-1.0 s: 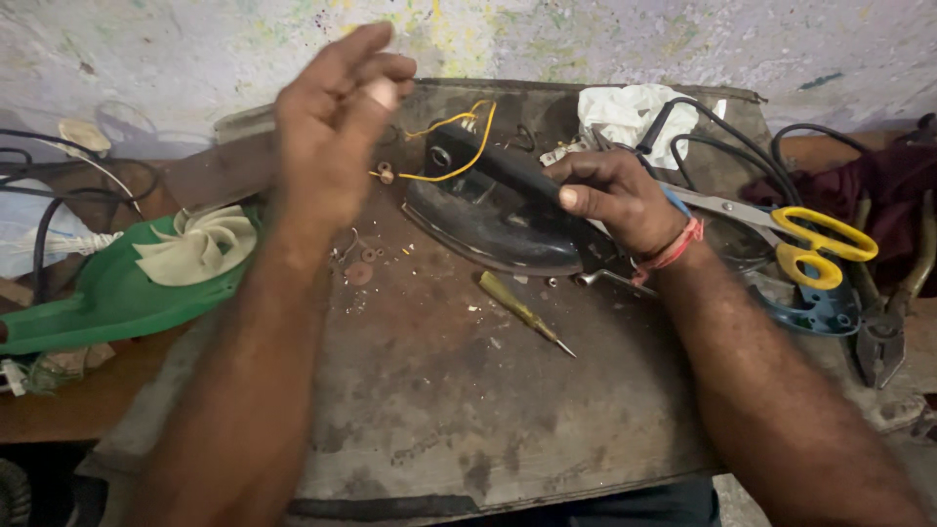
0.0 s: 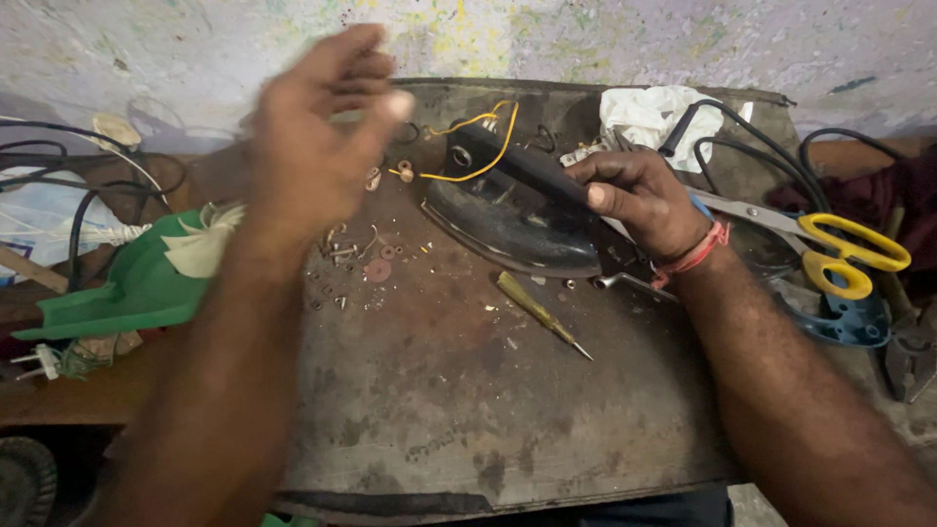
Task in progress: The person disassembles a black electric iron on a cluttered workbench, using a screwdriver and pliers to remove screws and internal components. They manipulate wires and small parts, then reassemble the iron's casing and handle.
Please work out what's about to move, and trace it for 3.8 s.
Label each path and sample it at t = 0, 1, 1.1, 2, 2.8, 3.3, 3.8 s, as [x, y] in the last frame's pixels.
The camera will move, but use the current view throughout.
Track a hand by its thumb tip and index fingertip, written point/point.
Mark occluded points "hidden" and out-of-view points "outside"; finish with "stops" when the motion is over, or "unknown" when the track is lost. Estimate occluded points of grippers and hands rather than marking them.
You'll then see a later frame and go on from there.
small metal screw: hidden [337, 227] hidden hidden hidden [344, 263] [349, 277]
left hand: [389, 90]/[371, 33] [340, 278]/[341, 274] [354, 270]/[370, 265] [377, 293]/[396, 271] [347, 254]/[349, 242] [350, 207]/[357, 190] [356, 216]/[360, 210]

